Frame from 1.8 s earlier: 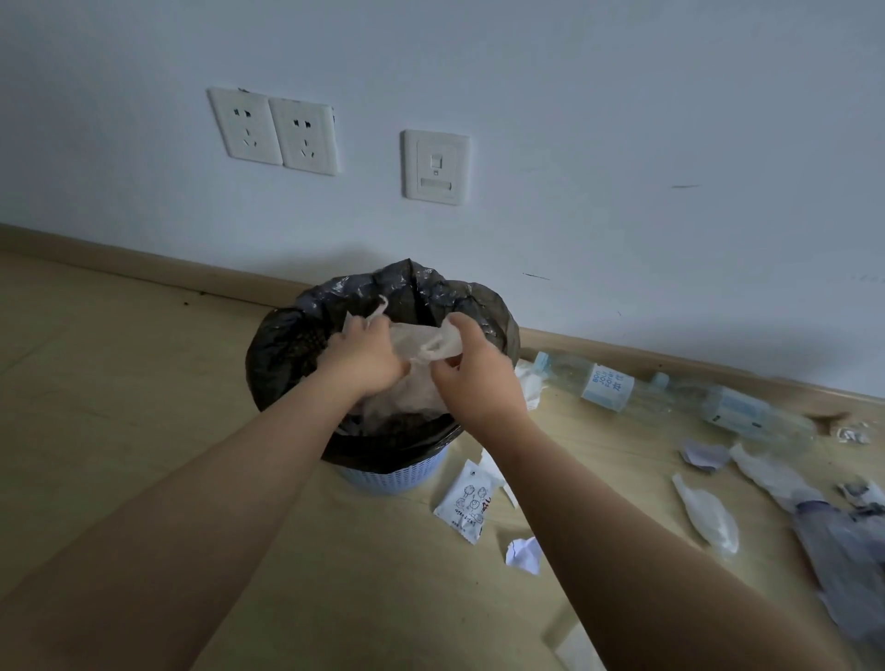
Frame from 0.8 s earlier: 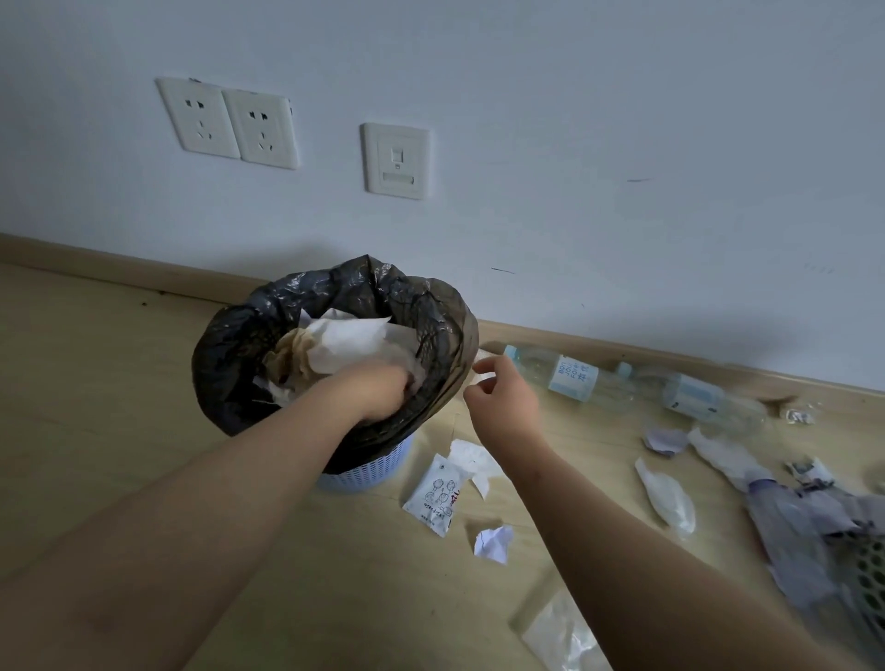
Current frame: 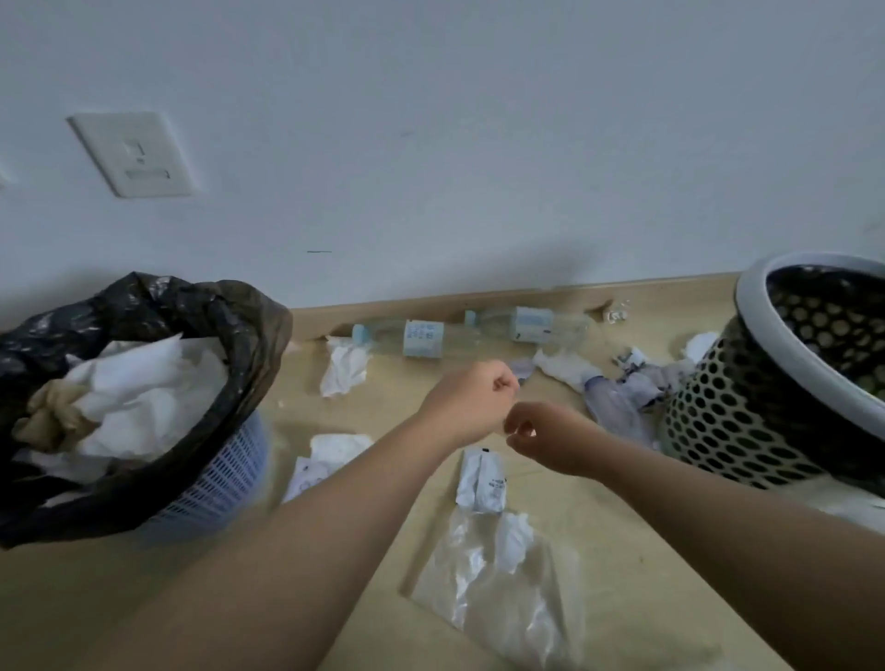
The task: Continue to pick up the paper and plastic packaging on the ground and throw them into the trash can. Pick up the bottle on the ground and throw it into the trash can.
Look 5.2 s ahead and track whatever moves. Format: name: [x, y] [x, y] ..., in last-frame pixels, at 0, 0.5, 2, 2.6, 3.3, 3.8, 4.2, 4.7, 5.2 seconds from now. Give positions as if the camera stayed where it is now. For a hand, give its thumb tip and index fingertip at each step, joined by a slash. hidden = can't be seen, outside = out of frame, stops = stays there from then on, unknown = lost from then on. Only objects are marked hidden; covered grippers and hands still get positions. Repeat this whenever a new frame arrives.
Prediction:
crinkled clear plastic wrapper: hidden outside [659, 609] [611, 544] [614, 628] [591, 624] [569, 598] [477, 458] [352, 493]
flat white tissue scrap: hidden hidden hidden hidden hidden outside outside [564, 449] [467, 499]
left hand: [508, 382]/[522, 388] [589, 521]/[596, 527] [596, 535]/[555, 469] [614, 508]/[585, 487] [616, 623]/[603, 570] [592, 629]/[580, 579] [573, 597]/[556, 552] [472, 465]/[469, 448] [354, 507]/[344, 494]
right hand: [509, 435]/[504, 429] [639, 624]/[657, 562] [582, 453]/[599, 448] [598, 531]/[592, 499] outside outside outside/[669, 651] [578, 433]/[533, 429] [470, 515]/[443, 485]

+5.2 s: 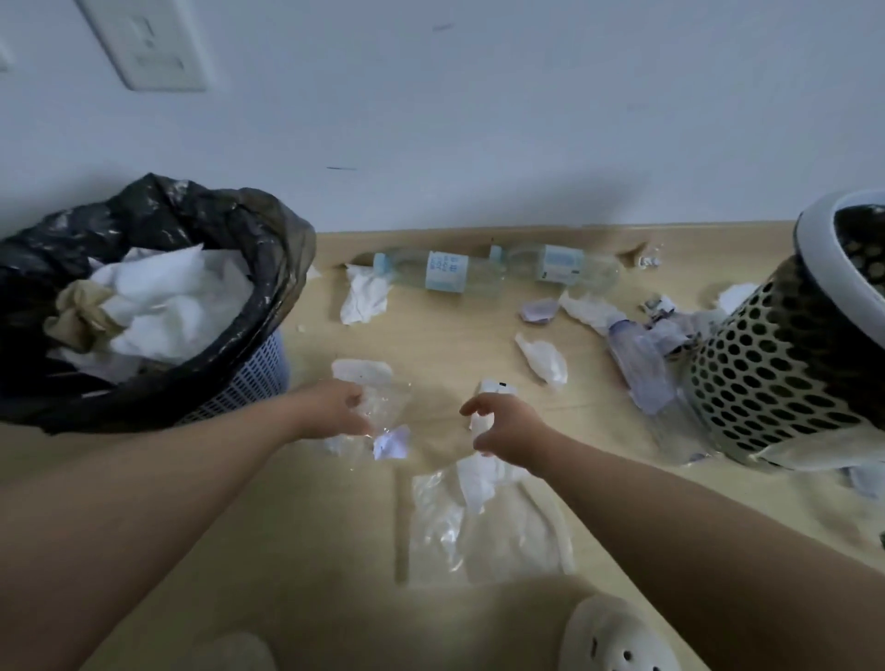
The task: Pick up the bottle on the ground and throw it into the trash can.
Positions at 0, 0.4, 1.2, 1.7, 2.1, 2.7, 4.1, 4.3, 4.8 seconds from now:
crinkled clear plastic wrapper: [371, 412] [365, 453] [314, 430] [301, 444] [340, 396] [355, 399] [312, 211] [308, 215] [298, 215]
small white tissue piece: [477, 480] [471, 489] [418, 411] [375, 463] [413, 415] [447, 414] [369, 248] [360, 254] [367, 281]
white sachet with cartoon drawings: [336, 443] [336, 443] [336, 443] [336, 443] [319, 403] hidden [359, 295] [361, 296] [361, 335]
folded white tissue: [362, 372] [362, 372] [362, 372] [362, 372] [343, 376] hidden [348, 244] [348, 240] [353, 245]
left hand: [372, 427]/[361, 415] [369, 457]/[355, 444] [326, 432]/[316, 411] [314, 453]/[298, 440] [354, 393]/[339, 382] [376, 396]/[353, 392] [318, 205]/[324, 203] [307, 213]/[327, 217] [291, 219]/[307, 224]
right hand: [485, 441]/[459, 412] [474, 518]/[452, 475] [430, 406]/[409, 399] [398, 466]/[383, 465] [430, 389]/[409, 391] [450, 400]/[436, 405] [350, 247]/[360, 237] [344, 262]/[352, 246] [363, 285]/[353, 272]

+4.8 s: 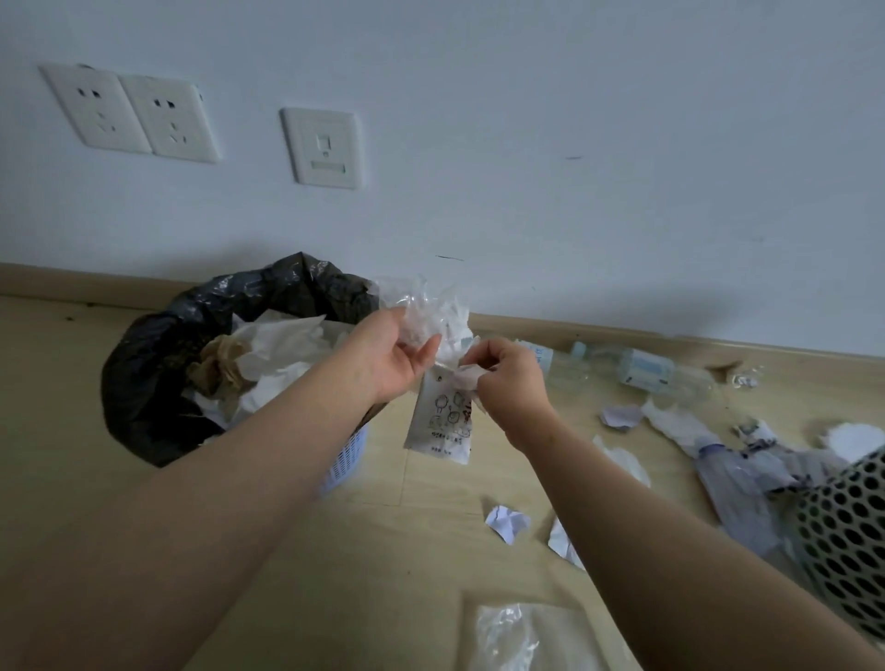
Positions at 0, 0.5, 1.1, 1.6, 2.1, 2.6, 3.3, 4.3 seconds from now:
crinkled clear plastic wrapper: [426, 313] [380, 284] [342, 265] [284, 363] [278, 383] [291, 374] [297, 385] [297, 385]
small white tissue piece: [470, 375] [491, 368] [448, 337] [302, 365] hidden hidden hidden hidden
white sachet with cartoon drawings: [442, 415] [453, 400] [443, 494] [443, 494] [443, 494] [443, 494] [443, 494] [502, 485]
folded white tissue: [451, 329] [420, 312] [368, 309] hidden hidden hidden hidden hidden
clear bottle with purple label: [741, 505] [741, 505] [741, 505] [741, 505] [741, 505] [741, 505] [741, 505] [762, 489]
left hand: [414, 311]/[428, 318] [369, 283]/[385, 289] [336, 271]/[335, 266] [263, 367]/[264, 346] [247, 376]/[269, 345] [242, 354]/[260, 331] [469, 410]/[494, 403] [502, 478]/[498, 462]
right hand: [466, 378]/[463, 369] [470, 375]/[490, 367] [447, 327]/[453, 319] [312, 363]/[302, 357] [303, 401]/[320, 392] [324, 371]/[312, 355] [506, 425]/[504, 412] [668, 479]/[672, 457]

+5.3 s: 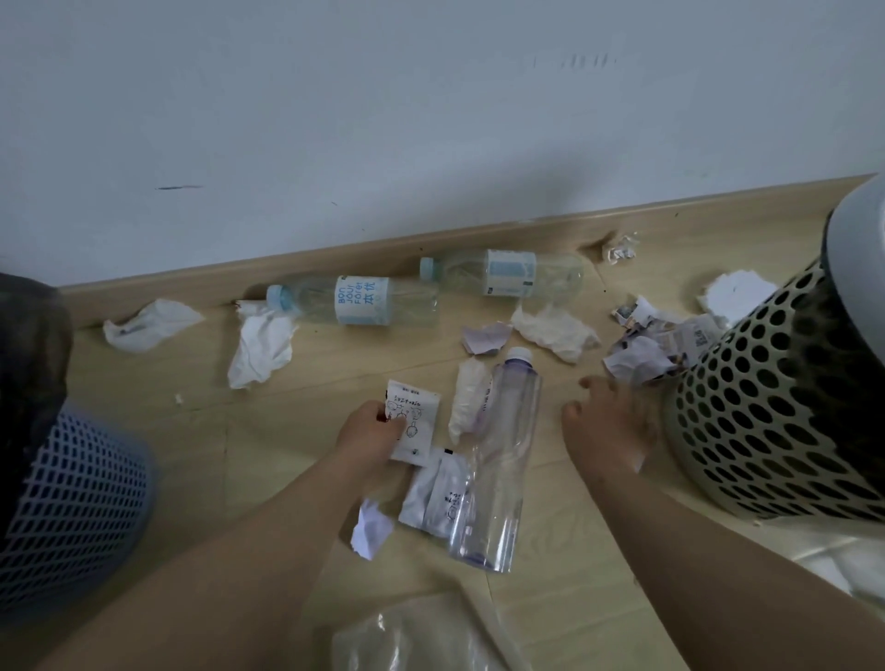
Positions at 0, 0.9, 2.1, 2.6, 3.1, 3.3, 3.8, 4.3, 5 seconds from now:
white sachet with cartoon drawings: [411, 421] [431, 445] outside outside stops
white sachet with back seam: [436, 493] [439, 491] [5, 275] outside outside stops
crumpled lilac paper scrap: [371, 528] [371, 528] [371, 528] [371, 528] [371, 528] [371, 528] [371, 528] [367, 533] [315, 354]
flat clear plastic bag: [422, 636] [422, 636] [422, 636] [422, 636] [422, 636] [422, 636] [422, 636] [420, 649] [403, 442]
pale lilac paper piece: hidden [510, 444] [104, 282] outside outside outside stops
left hand: [398, 415]/[395, 415] [436, 481]/[423, 454] outside outside outside/[9, 254] [222, 355]/[264, 341] [346, 556]/[381, 502] [358, 502]/[361, 494] [294, 368]/[284, 349]
right hand: [579, 400]/[581, 379] [507, 446]/[505, 420] [113, 266]/[99, 275] outside [228, 361]/[220, 339] [366, 435]/[371, 410] [435, 466]/[445, 429] [433, 601]/[415, 565] [441, 444]/[438, 438]

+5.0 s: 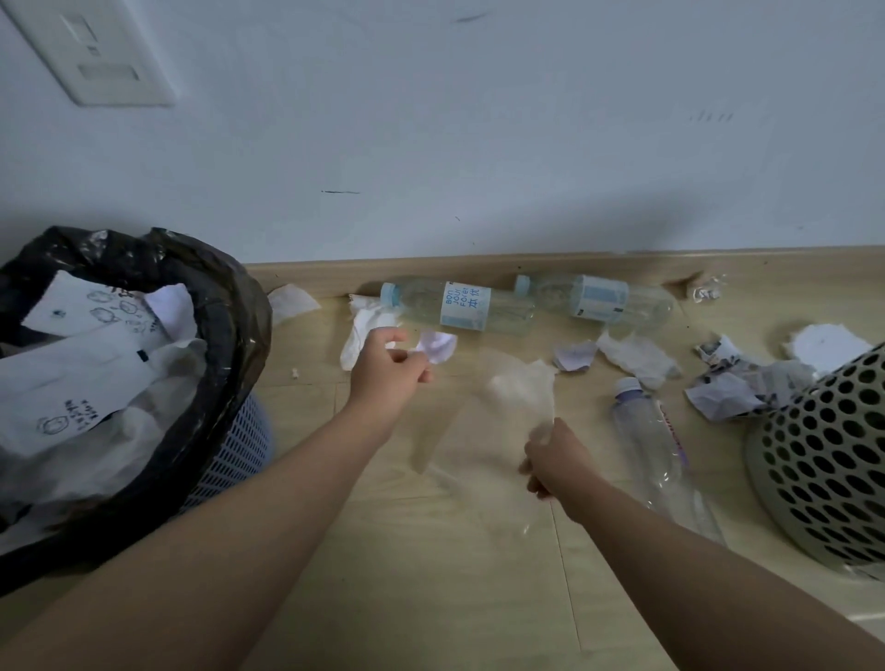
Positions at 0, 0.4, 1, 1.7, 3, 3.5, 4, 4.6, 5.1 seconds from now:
crumpled lilac paper scrap: [437, 346] [454, 454] [454, 441] [446, 450] [392, 297] [32, 336] hidden hidden hidden
flat clear plastic bag: [491, 440] [457, 419] [452, 423] [456, 414] [425, 292] [130, 301] [165, 351] [94, 364] [94, 364]
oblong white tissue wad: [523, 383] [523, 383] [524, 389] [515, 400] [421, 307] [113, 321] hidden hidden hidden
curled lilac paper scrap: [574, 356] [574, 356] [561, 389] [518, 410] [429, 298] [145, 310] hidden hidden hidden
clear bottle with purple label: [664, 463] [664, 463] [664, 463] [664, 463] [664, 463] [664, 463] [664, 463] [664, 463] [682, 486]
left hand: [417, 356]/[412, 338] [440, 455]/[441, 456] [445, 440]/[444, 439] [430, 450]/[430, 439] [391, 285]/[381, 289] [7, 346]/outside [79, 416]/[104, 395] [465, 270]/[473, 277] [542, 359]/[536, 354]
right hand: [531, 445]/[528, 440] [547, 412]/[550, 404] [559, 393]/[572, 389] [524, 408]/[528, 407] [399, 312]/[413, 296] [67, 362]/[74, 331] [94, 426]/[121, 373] [478, 309]/[474, 308] [646, 401]/[664, 370]

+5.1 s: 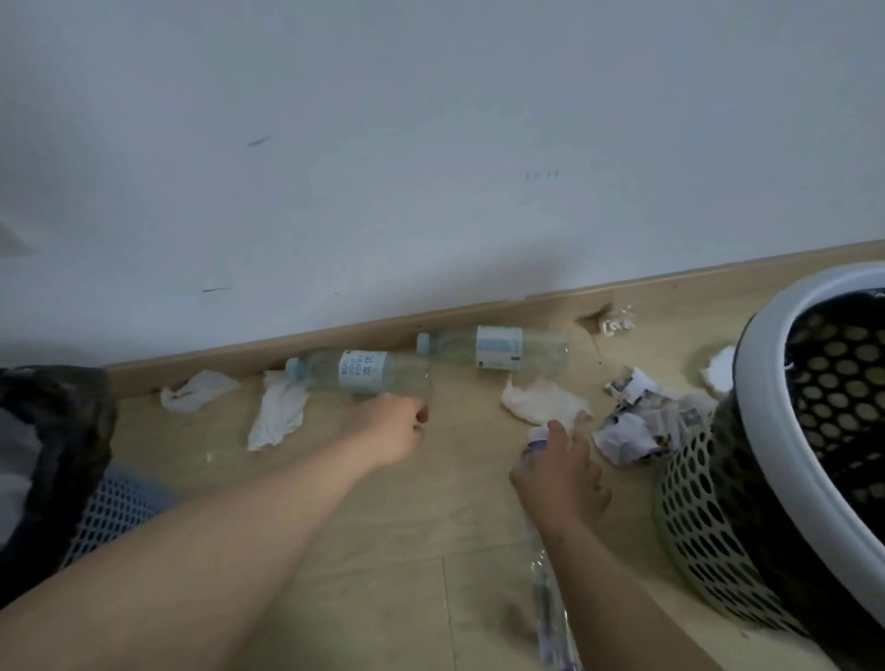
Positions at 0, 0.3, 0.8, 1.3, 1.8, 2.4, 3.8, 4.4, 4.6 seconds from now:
clear bottle with purple label: [549, 553] [513, 491] [489, 464] [522, 305] hidden outside hidden hidden hidden
clear bottle with light blue cap and label: [361, 371] [363, 369] [367, 404] [456, 304] outside [852, 471] hidden hidden hidden
left hand: [420, 425]/[421, 417] [382, 394]/[392, 365] [382, 407]/[400, 373] [483, 210]/[463, 249] outside outside/[877, 445] [462, 394]/[464, 398] [505, 422]/[506, 428] [493, 420]/[493, 426]
right hand: [528, 458]/[551, 420] [496, 458]/[517, 416] [473, 420]/[495, 389] [535, 243]/[605, 197] unknown

